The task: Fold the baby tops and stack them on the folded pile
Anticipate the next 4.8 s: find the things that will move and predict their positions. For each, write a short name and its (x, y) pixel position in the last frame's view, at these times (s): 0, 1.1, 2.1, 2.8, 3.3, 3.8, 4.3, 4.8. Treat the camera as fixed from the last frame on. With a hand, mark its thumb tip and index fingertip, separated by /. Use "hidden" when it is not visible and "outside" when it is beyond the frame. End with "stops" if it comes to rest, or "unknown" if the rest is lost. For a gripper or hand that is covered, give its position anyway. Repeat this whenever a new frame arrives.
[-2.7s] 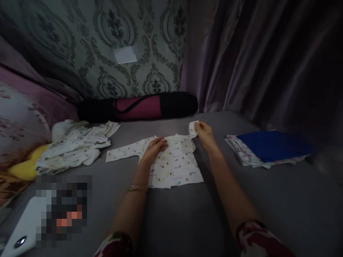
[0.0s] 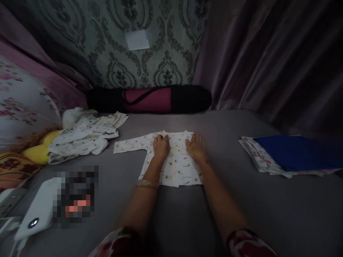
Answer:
left hand: (168, 141)/(168, 137) (130, 141)/(125, 141) (124, 146)/(120, 144) unknown
right hand: (187, 140)/(195, 135) (163, 148)/(165, 140) (171, 139)/(177, 133) (166, 142)/(169, 135) (157, 143)/(159, 136) (151, 144)/(153, 135) (176, 135)/(171, 138) (176, 137)/(175, 137)

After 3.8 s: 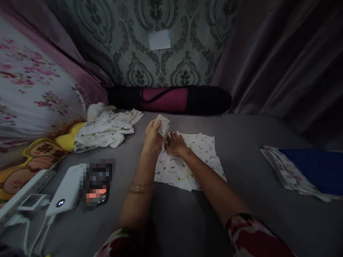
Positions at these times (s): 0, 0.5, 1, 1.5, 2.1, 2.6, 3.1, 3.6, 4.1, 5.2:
left hand: (161, 120)/(160, 119) (177, 126)/(175, 124) (165, 134)/(167, 130) (169, 148)/(171, 135) (172, 142)/(176, 134) (180, 141)/(179, 136) (178, 142)/(173, 136) (185, 144)/(183, 137) (181, 142)/(178, 135) (180, 141)/(172, 135)
right hand: (164, 143)/(167, 135) (191, 137)/(185, 139) (191, 139)/(190, 139) (199, 142)/(199, 141) (204, 142)/(202, 139) (179, 150)/(179, 139) (191, 145)/(197, 139) (188, 146)/(189, 137) (184, 147)/(183, 138) (203, 141)/(211, 137)

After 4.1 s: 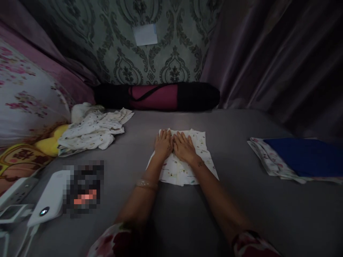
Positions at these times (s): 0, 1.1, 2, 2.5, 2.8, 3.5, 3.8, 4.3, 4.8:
left hand: (173, 139)/(170, 132) (172, 138)/(164, 133) (174, 139)/(168, 134) (170, 139)/(164, 133) (170, 138)/(164, 133) (152, 166)/(147, 157) (147, 175)/(144, 172) (149, 172)/(147, 170) (147, 184)/(154, 171)
right hand: (176, 144)/(175, 136) (195, 137)/(202, 133) (176, 143)/(177, 135) (181, 140)/(186, 134) (181, 141)/(185, 134) (201, 186)/(197, 170) (219, 197)/(210, 183) (218, 180)/(220, 183) (219, 183)/(211, 177)

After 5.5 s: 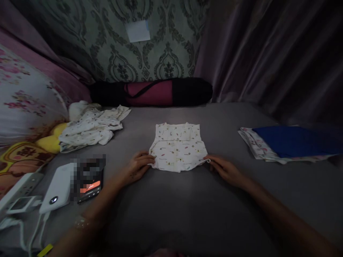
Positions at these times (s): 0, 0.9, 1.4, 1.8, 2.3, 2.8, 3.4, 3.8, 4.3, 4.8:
white patterned baby top: (178, 147) (177, 136) (179, 133) stops
left hand: (149, 165)/(155, 163) (154, 135)/(157, 133) (156, 125)/(157, 123) (156, 127)/(156, 127) (156, 126)/(155, 126) (169, 129)/(167, 127) (176, 133)/(174, 127) (171, 127)/(170, 123) (174, 129)/(175, 123) (177, 132)/(175, 126)
right hand: (212, 163)/(203, 160) (203, 137)/(199, 136) (199, 127)/(198, 127) (200, 126)/(200, 127) (200, 126)/(202, 127) (191, 129)/(189, 125) (178, 136)/(177, 128) (175, 134)/(174, 126) (178, 131)/(178, 124) (179, 133)/(179, 126)

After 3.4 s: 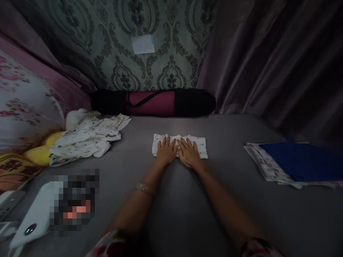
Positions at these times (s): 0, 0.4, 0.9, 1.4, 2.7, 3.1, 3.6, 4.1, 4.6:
left hand: (177, 147)/(175, 140) (172, 141)/(171, 135) (176, 142)/(176, 136) (178, 145)/(176, 139) (165, 142)/(160, 137) (167, 141)/(162, 135) (178, 145)/(175, 139) (173, 144)/(170, 138) (171, 141)/(168, 135)
right hand: (179, 150)/(178, 140) (176, 148)/(175, 139) (179, 145)/(179, 136) (181, 147)/(181, 138) (195, 145)/(198, 138) (194, 143)/(196, 137) (179, 147)/(179, 140) (176, 148)/(177, 140) (188, 142)/(188, 135)

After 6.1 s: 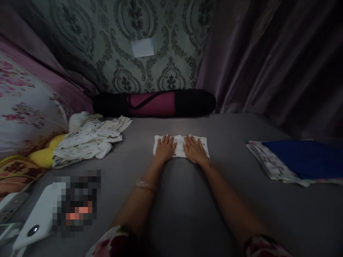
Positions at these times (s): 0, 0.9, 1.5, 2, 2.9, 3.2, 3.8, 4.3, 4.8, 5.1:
white patterned baby top: (181, 146) (181, 146) (181, 146) (181, 145) (180, 173) stops
left hand: (175, 144)/(173, 138) (160, 140)/(162, 136) (161, 139)/(163, 137) (160, 136)/(162, 135) (146, 186)/(156, 182) (161, 176)/(169, 170) (180, 174)/(177, 158) (169, 163)/(171, 155) (173, 167)/(174, 156) (177, 170)/(175, 158)
right hand: (184, 145)/(185, 138) (199, 140)/(197, 137) (199, 139)/(197, 137) (199, 138)/(197, 136) (217, 182)/(201, 178) (200, 173)/(189, 167) (182, 172)/(178, 159) (174, 171)/(170, 159) (181, 169)/(178, 156) (182, 170)/(180, 157)

